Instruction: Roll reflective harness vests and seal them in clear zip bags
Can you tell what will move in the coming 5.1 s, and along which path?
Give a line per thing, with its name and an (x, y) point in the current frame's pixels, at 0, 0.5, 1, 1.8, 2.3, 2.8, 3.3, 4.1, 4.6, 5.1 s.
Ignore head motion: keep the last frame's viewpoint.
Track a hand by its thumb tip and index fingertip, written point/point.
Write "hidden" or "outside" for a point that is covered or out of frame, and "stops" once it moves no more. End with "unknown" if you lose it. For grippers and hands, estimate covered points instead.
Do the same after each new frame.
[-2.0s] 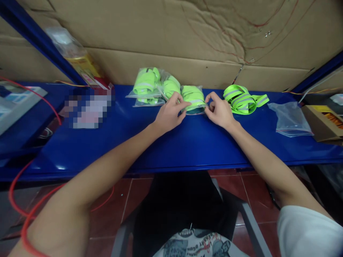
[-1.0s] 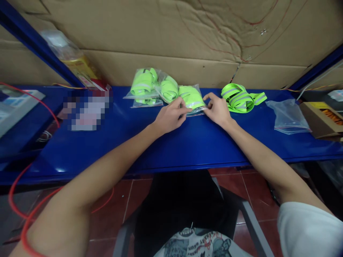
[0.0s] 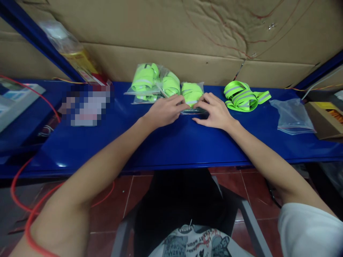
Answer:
left hand: (178, 110)/(188, 109) (183, 112)/(183, 112) (186, 109)/(187, 111) (188, 111)/(187, 111) (187, 109)/(185, 111) (186, 108)/(185, 111) (182, 110)/(185, 112) (184, 109)/(186, 111) (188, 108)/(189, 110) (192, 110)/(190, 112)
right hand: (193, 118)/(193, 110) (194, 113)/(193, 112) (195, 108)/(194, 112) (193, 110)/(193, 113) (197, 108)/(196, 111) stops

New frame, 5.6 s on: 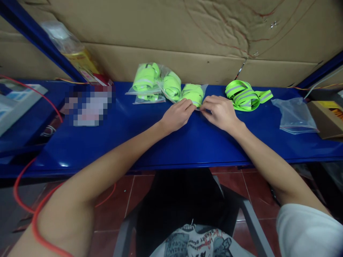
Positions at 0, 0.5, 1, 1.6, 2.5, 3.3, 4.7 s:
clear zip bag with rolled neon vest: (193, 96) (193, 96) (195, 95) (192, 97) (194, 91) stops
neon green reflective harness vest: (245, 96) (245, 96) (245, 96) (245, 96) (245, 96) hidden (211, 116)
left hand: (191, 111)/(193, 111) (195, 112)/(195, 112) (194, 109)/(195, 110) (190, 109)/(188, 111) (189, 113)/(194, 106) (189, 113)/(193, 109) (198, 124)/(202, 90)
right hand: (201, 110)/(199, 112) (200, 110)/(200, 114) (201, 108)/(198, 111) (200, 111)/(196, 114) (200, 108)/(196, 98) unknown

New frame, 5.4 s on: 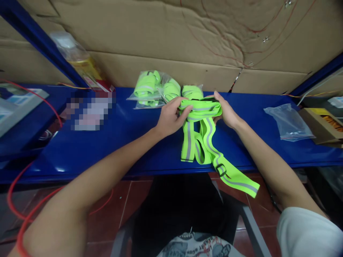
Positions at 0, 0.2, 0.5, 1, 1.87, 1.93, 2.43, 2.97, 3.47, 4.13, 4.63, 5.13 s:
neon green reflective harness vest: (202, 124) (197, 126) (195, 127) (199, 135) (202, 141) (202, 144) (194, 135) (184, 130) (183, 127) (203, 115) (200, 118) (196, 131)
left hand: (192, 107)/(190, 105) (188, 101)/(181, 109) (181, 97)/(183, 96) (193, 116)/(192, 111) (187, 104)/(187, 113) (191, 112)/(191, 120) (173, 84)/(182, 102) (154, 75)/(164, 92) (148, 68)/(151, 82) (156, 69)/(166, 82) (151, 63)/(158, 80) (180, 109)/(188, 99)
right hand: (213, 91)/(202, 101) (207, 102)/(204, 100) (201, 118)/(199, 103) (203, 117)/(203, 117) (210, 126)/(208, 125) (212, 133)/(208, 131) (211, 125)/(203, 118) (205, 133)/(204, 117) (219, 123)/(219, 124) (247, 80)/(255, 80) (248, 74)/(245, 90) (224, 88)/(225, 99)

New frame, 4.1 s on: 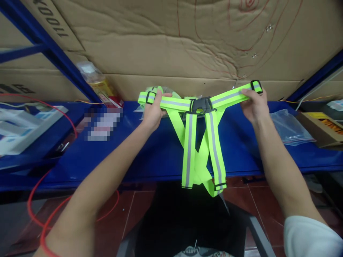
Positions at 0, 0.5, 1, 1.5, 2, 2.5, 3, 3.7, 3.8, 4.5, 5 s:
neon green reflective harness vest: (201, 123) (197, 127) (194, 142) (193, 145) (193, 148) (193, 147) (192, 145) (195, 149) (194, 147) stops
left hand: (159, 86)/(168, 96) (155, 82)/(161, 94) (181, 118)/(188, 109) (193, 143)/(198, 128) (193, 143)/(194, 124) (196, 134)/(192, 127) (187, 129)/(185, 123) (190, 142)/(185, 129) (189, 140)/(184, 129) (191, 138)/(191, 124) (196, 135)/(195, 125)
right hand: (240, 91)/(247, 90) (239, 86)/(239, 99) (219, 99)/(222, 107) (198, 122)/(203, 122) (191, 133)/(191, 132) (191, 133)/(192, 126) (198, 136)/(193, 123) (197, 140)/(191, 124) (197, 137)/(191, 124) (195, 137)/(196, 129) (199, 135)/(197, 129)

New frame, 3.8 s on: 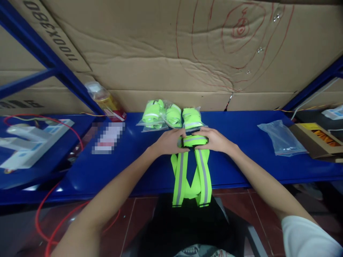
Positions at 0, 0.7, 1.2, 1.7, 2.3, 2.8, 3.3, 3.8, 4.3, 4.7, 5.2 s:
left hand: (188, 151)/(183, 140) (191, 149)/(191, 136) (195, 148)/(194, 137) (182, 141)/(183, 133) (185, 142)/(183, 135) (182, 146)/(182, 139) (182, 146)/(185, 139) (185, 144)/(186, 133) (186, 139)/(184, 132) (182, 138)/(183, 137) (189, 141)/(183, 134)
right hand: (196, 149)/(191, 136) (194, 148)/(195, 140) (198, 146)/(197, 140) (196, 148)/(199, 140) (195, 149)/(196, 139) (194, 150)/(204, 143) (195, 144)/(204, 142) (196, 143)/(207, 139) (197, 139)/(202, 133) (196, 142)/(196, 134) (197, 140)/(196, 134)

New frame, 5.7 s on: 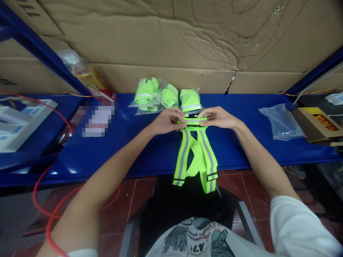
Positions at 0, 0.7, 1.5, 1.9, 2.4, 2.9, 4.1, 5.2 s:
neon green reflective harness vest: (195, 139) (193, 136) (193, 136) (192, 133) (188, 129) (188, 129) (194, 124) (194, 129)
left hand: (188, 128)/(184, 125) (182, 123)/(182, 115) (186, 137)/(182, 127) (185, 133)/(183, 111) (183, 123)/(184, 116) (181, 120)/(188, 117) (183, 128)/(179, 116) (181, 129)/(189, 121)
right hand: (200, 126)/(197, 118) (197, 124)/(196, 116) (199, 128)/(199, 120) (199, 132)/(203, 121) (196, 126)/(202, 118) (197, 128)/(204, 120) (201, 132)/(201, 116) (199, 135)/(200, 127)

